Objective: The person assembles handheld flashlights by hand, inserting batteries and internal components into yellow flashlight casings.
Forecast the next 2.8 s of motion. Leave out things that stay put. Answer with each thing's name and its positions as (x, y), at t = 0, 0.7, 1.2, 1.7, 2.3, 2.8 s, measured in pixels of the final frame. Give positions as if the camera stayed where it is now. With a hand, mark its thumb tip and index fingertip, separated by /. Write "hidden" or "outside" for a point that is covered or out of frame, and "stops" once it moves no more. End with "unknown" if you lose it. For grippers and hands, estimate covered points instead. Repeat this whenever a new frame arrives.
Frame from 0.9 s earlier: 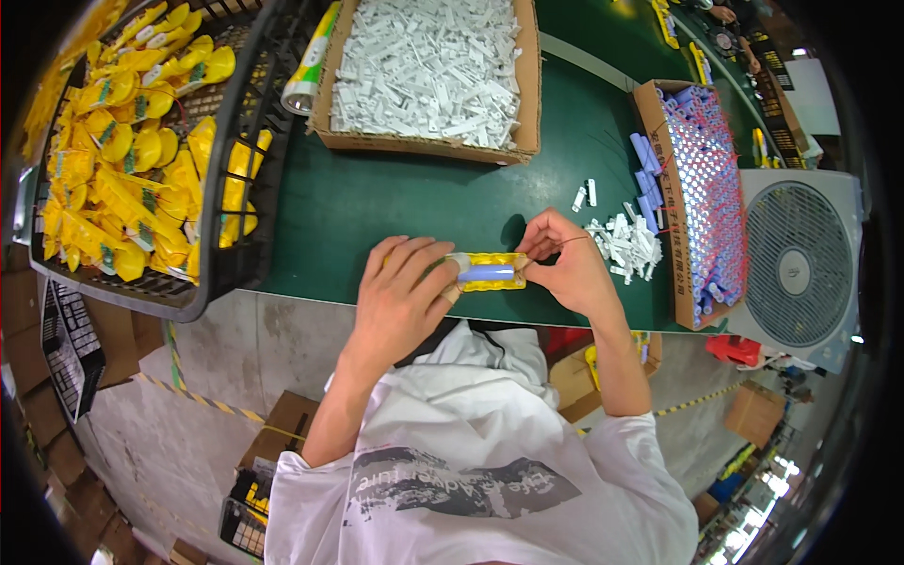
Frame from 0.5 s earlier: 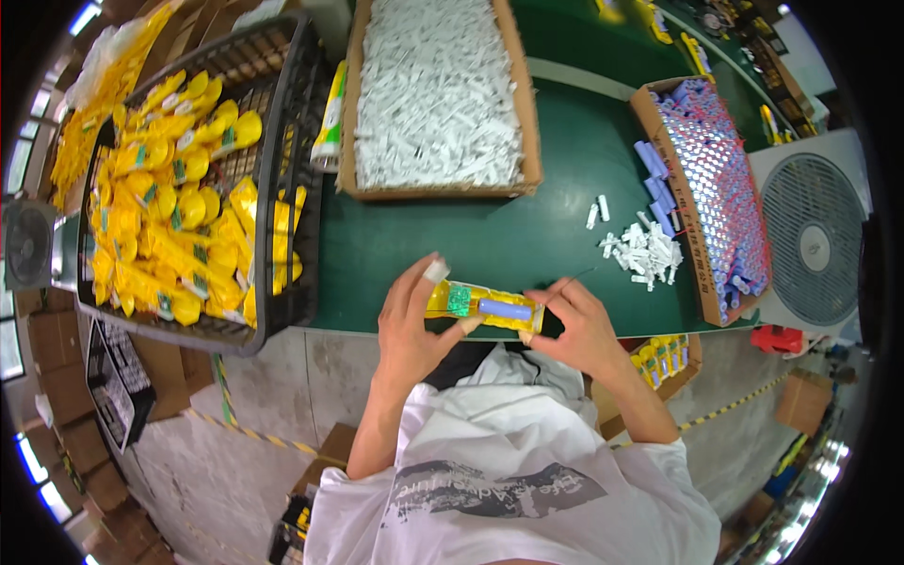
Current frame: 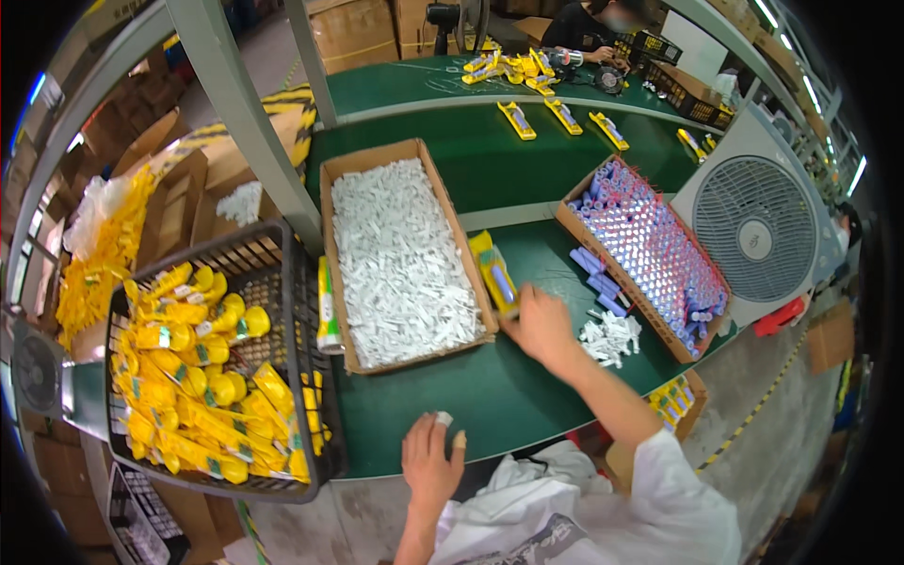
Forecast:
yellow flashlight casing with blue battery: (494, 274) (444, 127) (474, 132) stops
yellow flashlight casing with red wire: hidden hidden hidden (278, 319) (535, 393) (497, 401)
left hand: (460, 435)/(445, 419) (306, 507)/(299, 505) (233, 354)/(229, 367) (252, 283)/(259, 271) (502, 381)/(496, 373) (486, 440)/(455, 408)
right hand: (499, 318)/(526, 295) (437, 146)/(461, 142) (456, 195)/(463, 178) (515, 392)/(516, 355) (512, 421)/(507, 383) (499, 432)/(483, 389)

